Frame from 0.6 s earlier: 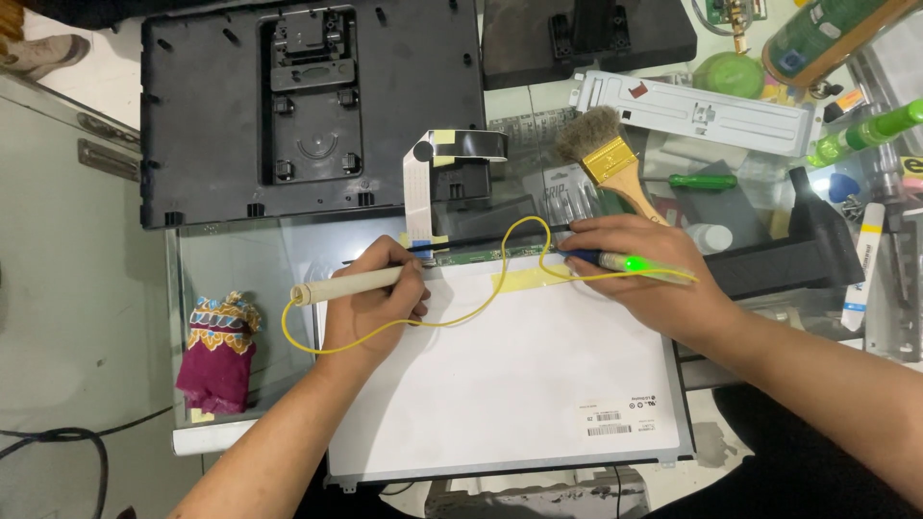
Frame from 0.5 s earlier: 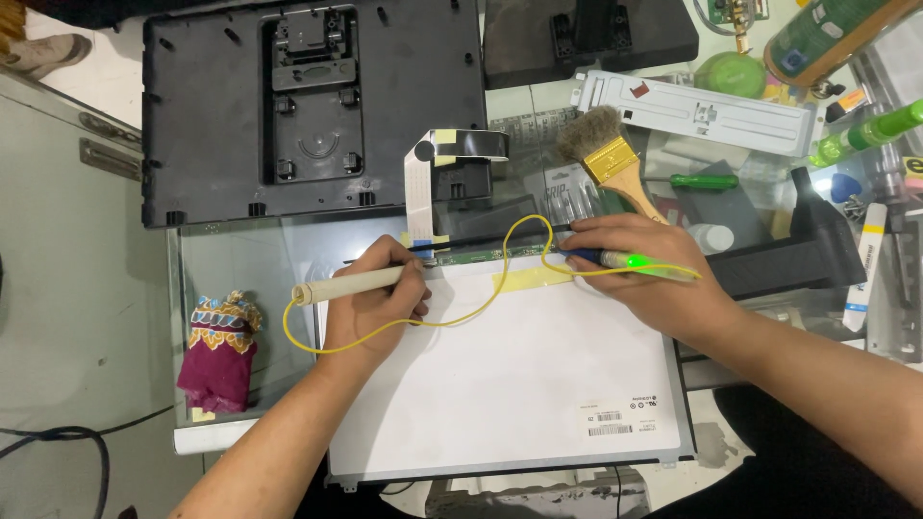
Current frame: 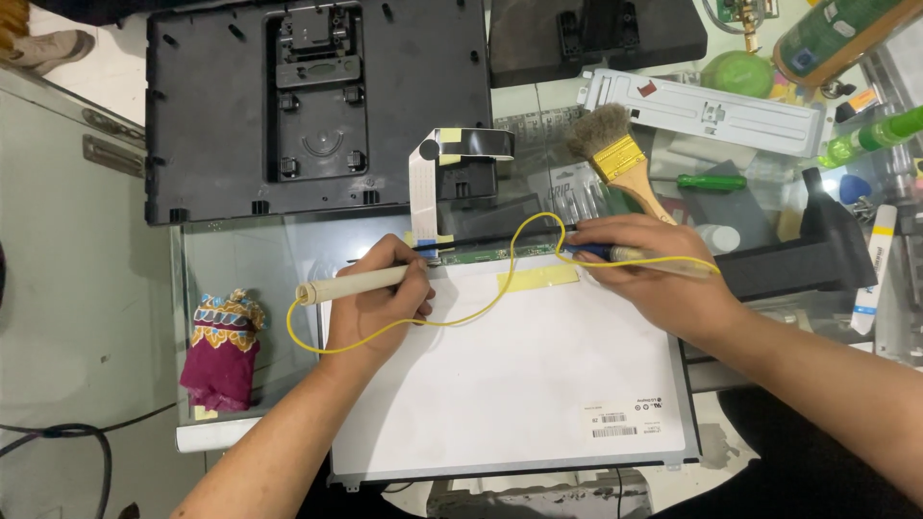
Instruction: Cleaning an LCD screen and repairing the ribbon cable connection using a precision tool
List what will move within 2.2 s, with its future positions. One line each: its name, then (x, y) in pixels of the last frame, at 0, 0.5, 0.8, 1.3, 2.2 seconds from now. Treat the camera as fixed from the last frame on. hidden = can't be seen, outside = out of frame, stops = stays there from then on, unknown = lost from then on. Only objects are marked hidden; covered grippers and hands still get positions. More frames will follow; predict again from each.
blue-tipped tester probe with green LED: (635, 257) (635, 254) (638, 246) (637, 231) (625, 263)

